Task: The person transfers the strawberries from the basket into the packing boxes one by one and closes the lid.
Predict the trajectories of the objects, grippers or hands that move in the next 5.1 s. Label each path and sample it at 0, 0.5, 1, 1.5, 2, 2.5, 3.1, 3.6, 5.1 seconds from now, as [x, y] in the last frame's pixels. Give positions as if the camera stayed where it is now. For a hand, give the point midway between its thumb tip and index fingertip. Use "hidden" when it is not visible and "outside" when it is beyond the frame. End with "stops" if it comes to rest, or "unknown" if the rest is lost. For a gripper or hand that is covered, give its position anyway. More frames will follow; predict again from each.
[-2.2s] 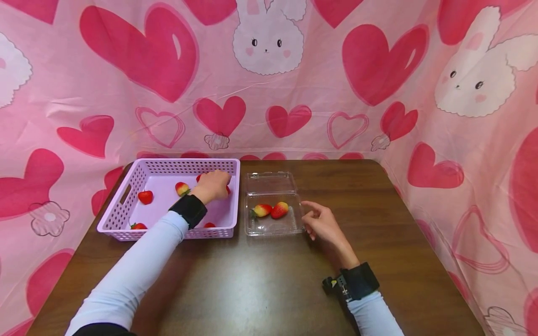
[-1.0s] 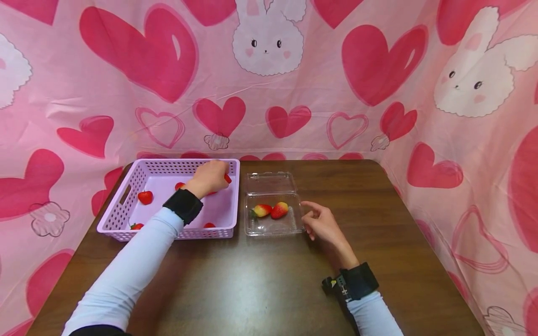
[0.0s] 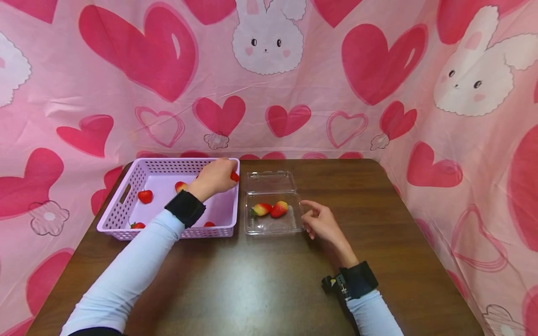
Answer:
small red strawberry: [235, 177] [247, 187] [253, 193] [260, 200] [265, 210] [266, 215] [265, 221] stops
left hand: [233, 178] [248, 189] [253, 193] [261, 203] [267, 211] [268, 218] [269, 221] stops

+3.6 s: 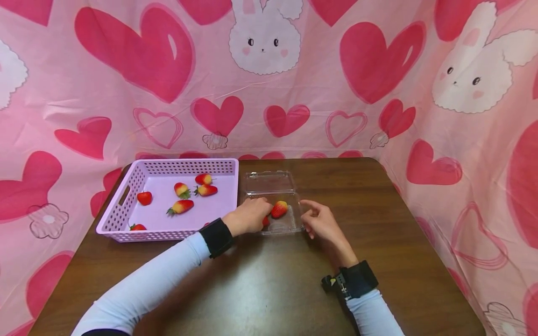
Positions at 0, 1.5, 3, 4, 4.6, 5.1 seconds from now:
left hand: [269, 222] [268, 223] [249, 192] [217, 180] [210, 183] [210, 188]

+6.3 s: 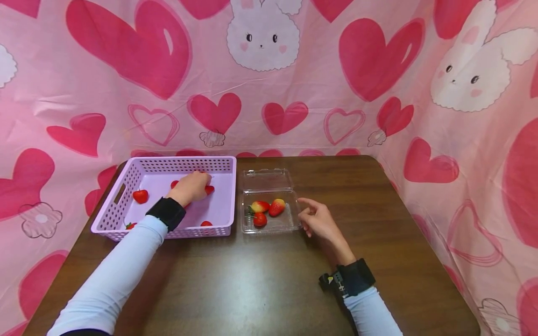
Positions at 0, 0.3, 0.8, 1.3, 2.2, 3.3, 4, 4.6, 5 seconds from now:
red and yellow strawberry: [209, 189] [210, 190] [210, 190] [210, 184] [222, 181] [241, 187] [249, 191] [258, 196] [262, 199]
left hand: [206, 192] [207, 192] [207, 192] [208, 186] [219, 182] [239, 187] [248, 193] [256, 197] [260, 201]

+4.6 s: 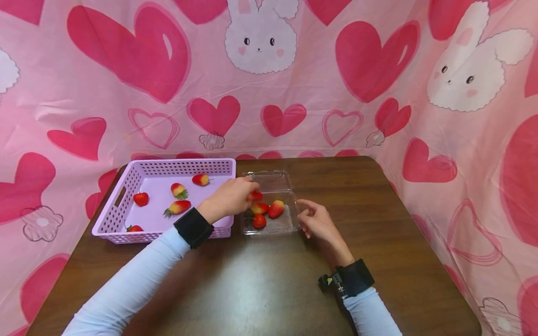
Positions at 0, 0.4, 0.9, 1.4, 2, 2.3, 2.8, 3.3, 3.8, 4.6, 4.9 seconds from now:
red and yellow strawberry: [256, 196] [260, 199] [266, 203] [271, 208] [277, 215] [278, 217] [277, 221] stops
left hand: [255, 198] [259, 202] [267, 206] [272, 209] [278, 216] [278, 219] [279, 222] stops

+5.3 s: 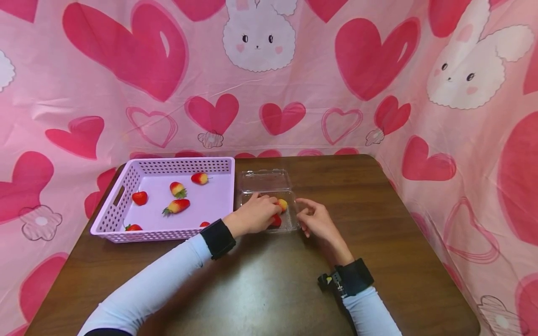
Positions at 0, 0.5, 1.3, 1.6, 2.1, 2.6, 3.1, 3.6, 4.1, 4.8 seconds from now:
left hand: [277, 221] [278, 217] [268, 202] [258, 191] [244, 183] [229, 177] [217, 172] [207, 172] [201, 179] [201, 183]

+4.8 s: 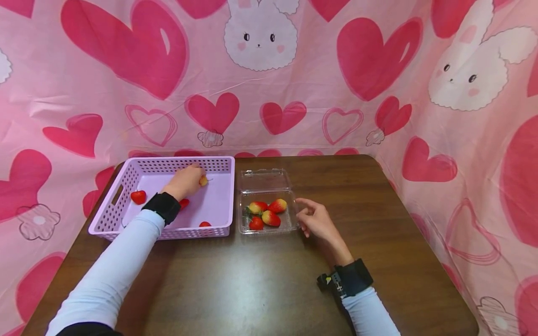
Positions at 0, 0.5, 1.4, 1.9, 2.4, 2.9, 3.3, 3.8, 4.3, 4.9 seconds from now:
red and yellow strawberry: [203, 180] [203, 183] [204, 185] [204, 185] [204, 185] [205, 182] [206, 182] [209, 180] [214, 178] [221, 177]
left hand: [201, 183] [201, 184] [203, 186] [204, 186] [203, 187] [206, 184] [206, 184] [211, 182] [215, 180] [221, 178]

